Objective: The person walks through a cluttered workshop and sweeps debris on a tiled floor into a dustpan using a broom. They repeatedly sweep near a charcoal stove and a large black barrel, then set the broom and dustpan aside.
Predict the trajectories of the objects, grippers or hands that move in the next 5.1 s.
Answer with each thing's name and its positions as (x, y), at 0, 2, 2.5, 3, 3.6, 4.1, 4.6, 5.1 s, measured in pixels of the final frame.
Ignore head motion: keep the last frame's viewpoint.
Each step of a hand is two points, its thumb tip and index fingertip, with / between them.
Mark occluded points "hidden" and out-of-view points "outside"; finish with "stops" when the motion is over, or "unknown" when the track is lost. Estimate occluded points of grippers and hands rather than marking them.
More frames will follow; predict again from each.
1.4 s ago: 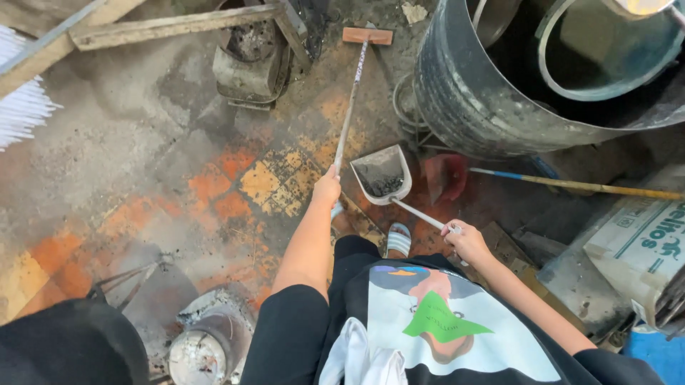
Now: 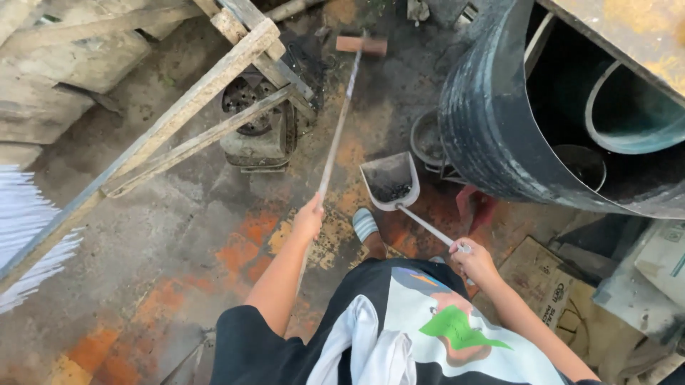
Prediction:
long-handled broom with orange head: (338, 134) (294, 313) (292, 296) (290, 278) (297, 311) (359, 365) outside outside
gray long-handled dustpan: (393, 185) (379, 101) (425, 50) (433, 48) (420, 70) (435, 72) stops
left hand: (320, 209)/(318, 196) outside unknown
right hand: (453, 259)/(449, 253) (409, 73)/(418, 73) outside outside outside/(417, 5) (363, 135)/(397, 113) (303, 194)/(298, 164) (293, 171)/(282, 146)

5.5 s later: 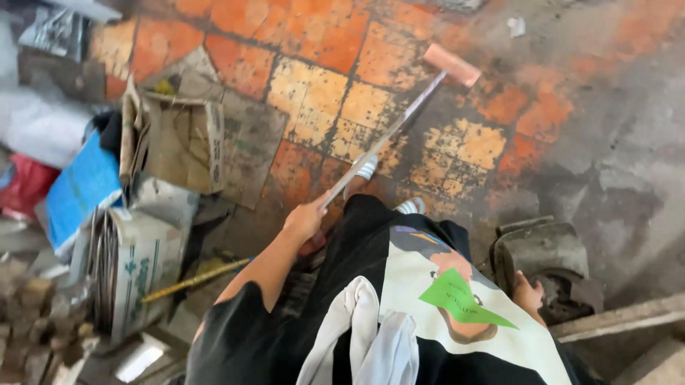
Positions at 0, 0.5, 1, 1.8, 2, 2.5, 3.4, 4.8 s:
long-handled broom with orange head: (377, 147) (320, 120) (247, 159) (271, 256) (239, 231) (181, 301) (168, 333) hidden
left hand: (324, 209)/(331, 193) (300, 191)/(298, 174) (249, 196)/(247, 183) (278, 200)/(282, 200) (261, 245)/(246, 248) (162, 292)/(173, 292) outside outside
right hand: (521, 268)/(541, 280) (504, 212)/(521, 213) (459, 151)/(470, 143) (303, 195)/(282, 197) (275, 210)/(262, 203) (211, 272)/(185, 270) (314, 122)/(319, 119) outside

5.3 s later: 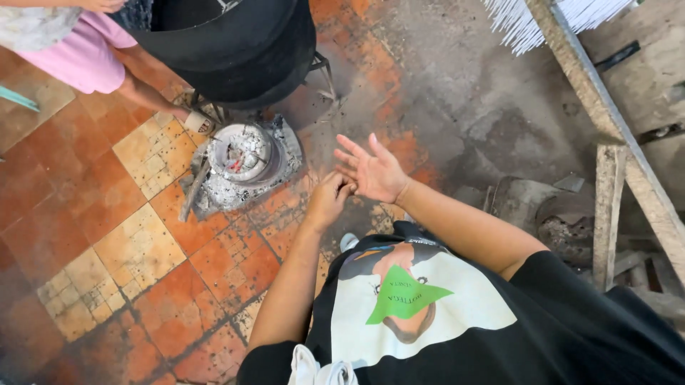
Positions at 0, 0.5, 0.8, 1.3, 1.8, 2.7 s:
left hand: (355, 184)/(352, 185) (341, 117)/(334, 114) (441, 81)/(445, 70) outside/(412, 10) outside outside
right hand: (375, 133)/(339, 136) (461, 73)/(414, 60) (504, 24)/(456, 18) (450, 34)/(446, 2) outside outside

